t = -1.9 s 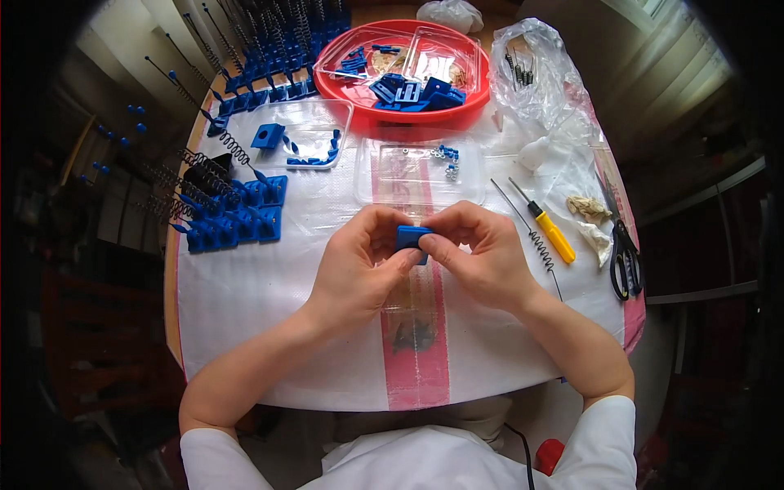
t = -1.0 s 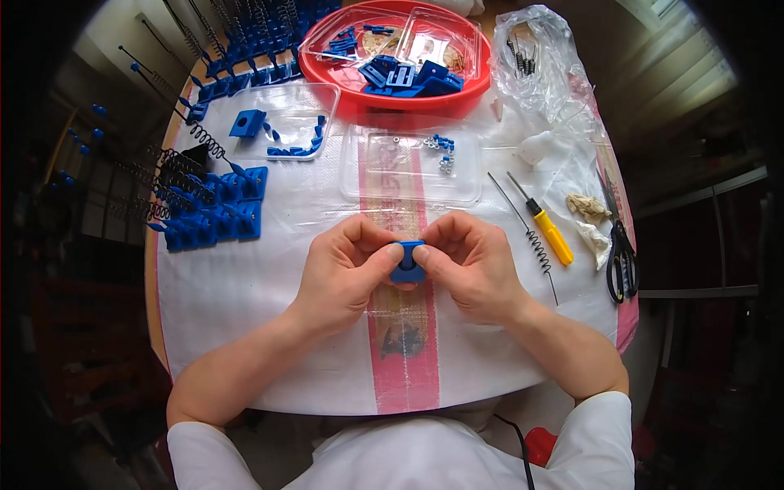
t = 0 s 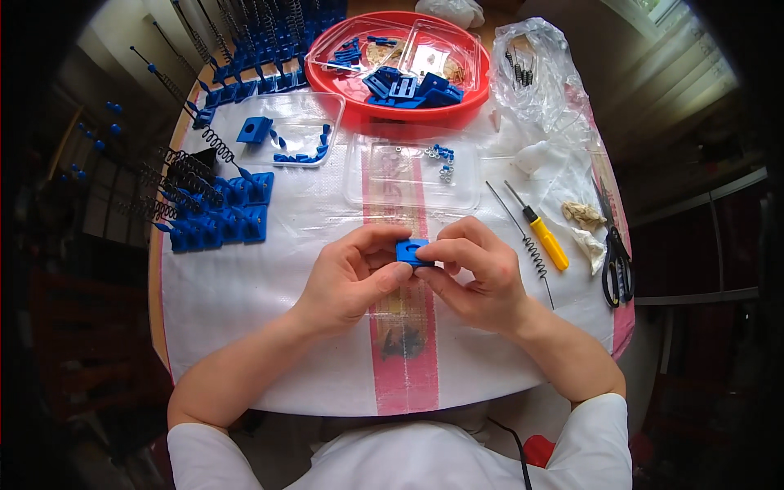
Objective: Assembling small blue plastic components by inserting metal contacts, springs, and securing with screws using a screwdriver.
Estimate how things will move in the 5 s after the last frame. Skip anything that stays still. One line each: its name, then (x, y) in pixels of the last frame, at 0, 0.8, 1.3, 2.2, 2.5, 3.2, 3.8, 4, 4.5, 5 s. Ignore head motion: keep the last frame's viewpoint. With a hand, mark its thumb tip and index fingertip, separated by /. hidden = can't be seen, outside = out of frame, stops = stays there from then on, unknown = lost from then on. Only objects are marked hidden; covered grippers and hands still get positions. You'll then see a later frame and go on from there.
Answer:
blue plastic square base: (413, 252) (411, 262) (414, 258) (418, 253) (406, 247) (400, 256) (399, 258) (397, 251) (391, 247) (393, 242)
left hand: (402, 269)/(411, 231) (400, 266)/(410, 254) (400, 270)/(411, 252) (403, 266)/(415, 238) (382, 238)/(404, 250) (401, 278)/(414, 228) (405, 284)/(423, 228) (398, 273)/(419, 221) (393, 276)/(412, 211) (394, 266)/(412, 214)
right hand: (426, 272)/(425, 251) (435, 267)/(427, 254) (432, 268)/(430, 254) (430, 259)/(434, 235) (433, 251)/(432, 223) (425, 269)/(423, 254) (420, 278)/(431, 246) (419, 279)/(433, 233) (420, 275)/(438, 219) (422, 274)/(436, 219)

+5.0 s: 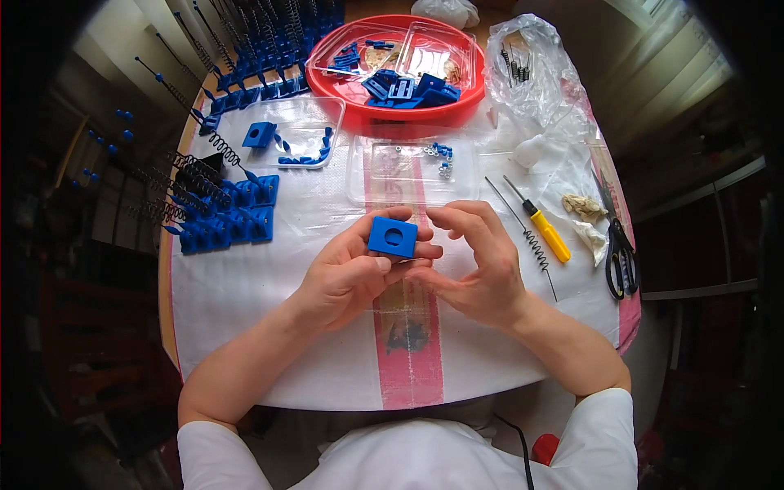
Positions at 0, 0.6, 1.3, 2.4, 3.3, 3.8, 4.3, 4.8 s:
blue plastic square base: (393, 238) (400, 258) (397, 236) (397, 233) (399, 228) (409, 237) (409, 251) (411, 253)
left hand: (394, 259)/(412, 211) (405, 272)/(405, 257) (400, 251)/(408, 223) (397, 247)/(407, 226) (397, 241)/(399, 203) (414, 255)/(408, 214) (403, 265)/(398, 232) (379, 186)/(389, 152)
right hand: (423, 268)/(434, 214) (415, 285)/(429, 271) (465, 50)/(459, 43) (431, 122)/(424, 115) (438, 248)/(444, 241) (435, 255)/(440, 249) (433, 259)/(437, 253) (435, 258)/(428, 246)

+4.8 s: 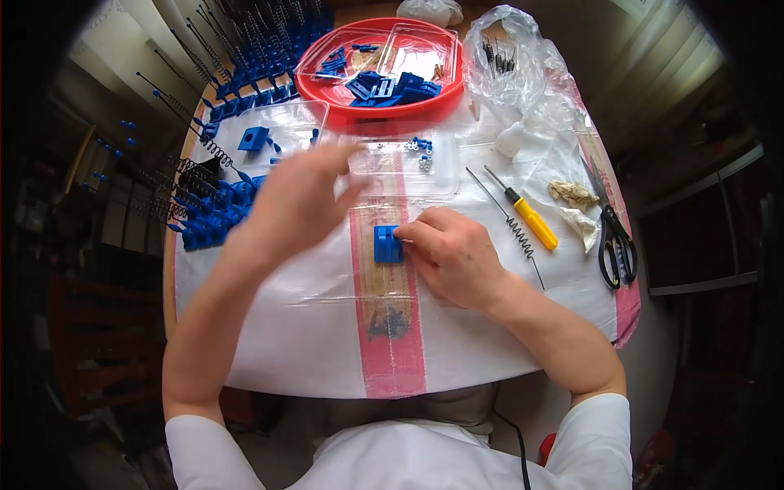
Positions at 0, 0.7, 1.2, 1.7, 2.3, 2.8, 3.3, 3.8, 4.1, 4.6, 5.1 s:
blue plastic square base: (388, 244) (384, 251) (377, 249) (373, 245) (376, 246) (377, 243) (380, 247) (380, 246) (379, 248) (376, 251) (373, 259)
small blue plastic peg: hidden hidden (361, 13) (349, 225) (357, 241) (363, 246) (364, 249) (368, 248) (369, 247) (367, 256) (363, 268)
left hand: (354, 181)/(362, 148) (362, 52)/(366, 44) (358, 27)/(365, 16) (358, 234)/(359, 220) (358, 249)/(367, 233) (357, 248)/(367, 236) (360, 251)/(369, 240) (364, 248)/(371, 239) (363, 248)/(370, 239) (365, 265)/(379, 222) (372, 276)/(380, 234)
right hand: (413, 248)/(405, 236) (416, 260)/(402, 242) (406, 257)/(401, 242) (391, 265)/(398, 253) (393, 267)/(393, 252) (395, 267)/(394, 254) (392, 267)/(397, 257) (401, 263)/(397, 253) (396, 263)/(398, 254) (393, 259)/(393, 241) (394, 260)/(391, 245)

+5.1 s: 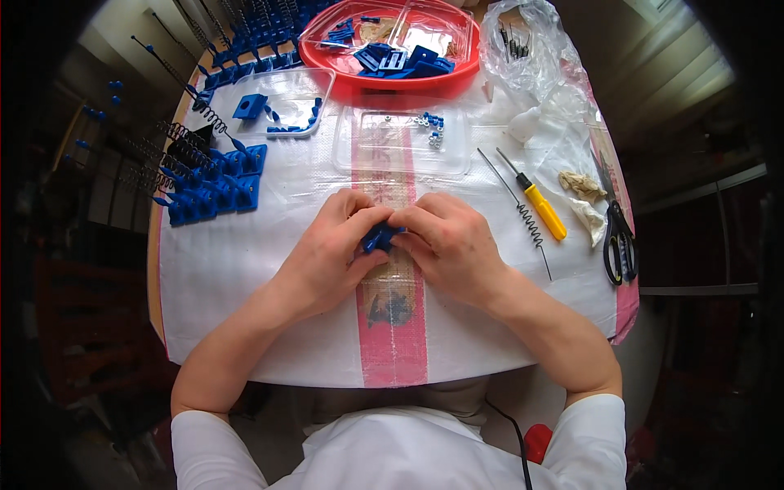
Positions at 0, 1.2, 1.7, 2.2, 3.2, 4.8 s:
blue plastic square base: (380, 238) (395, 207) (405, 194) (396, 206) (387, 210) (354, 173)
small blue plastic peg: (369, 246) (384, 230) (388, 215) (377, 227) (367, 230) hidden
left hand: (377, 256)/(389, 211) (378, 114)/(378, 103) (386, 112)/(379, 111) (375, 200)/(385, 191) (395, 231)/(383, 199) (347, 182)/(343, 169)
right hand: (402, 240)/(401, 224) (412, 214)/(402, 193) (418, 207)/(412, 183) (413, 224)/(409, 200) (413, 229)/(409, 201) unknown

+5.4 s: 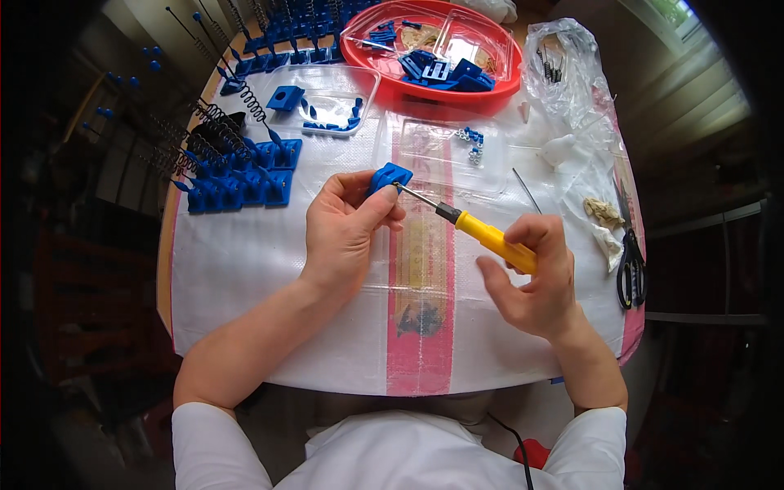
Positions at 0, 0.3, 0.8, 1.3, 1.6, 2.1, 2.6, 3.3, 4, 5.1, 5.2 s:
yellow-handled screwdriver: (473, 227) (475, 227) (472, 224) (470, 225) (469, 221) (472, 222) (474, 216) (473, 219) (476, 219) (484, 212) (481, 210)
right hand: (481, 258)/(507, 233) (488, 251)/(512, 231) (484, 252)/(507, 235) (482, 250)/(505, 232) (485, 245)/(503, 229) (493, 236)/(506, 231) (493, 236)/(508, 227) (491, 230)/(500, 234) (489, 232)/(499, 226) (510, 217)/(509, 219) (506, 216)/(503, 222)

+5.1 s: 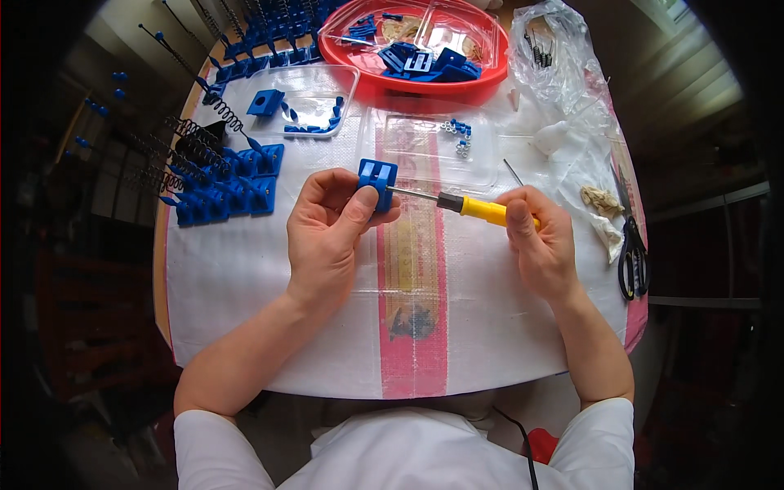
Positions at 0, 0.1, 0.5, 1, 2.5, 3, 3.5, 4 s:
blue plastic square base: (376, 183) (372, 183) (383, 188) (388, 208) (403, 218) (422, 240) stops
yellow-handled screwdriver: (473, 208) (468, 207) (474, 224) (476, 235) (546, 190) (558, 196) stops
small blue plastic peg: hidden hidden hidden hidden (409, 246) (424, 271) (432, 266) (426, 248)
left hand: (367, 193)/(356, 175) (365, 194)/(354, 176) (375, 193)/(368, 166) (385, 203)/(402, 188) (395, 209)/(404, 189) (410, 220)/(430, 210) (421, 232)/(438, 223) (424, 262)/(438, 216)
right hand: (500, 212)/(500, 214) (496, 212)/(494, 217) (476, 236)/(487, 227) (472, 247)/(484, 229) (534, 192)/(550, 173) (449, 264)/(430, 247) (436, 273)/(435, 249) (440, 250)/(437, 232)

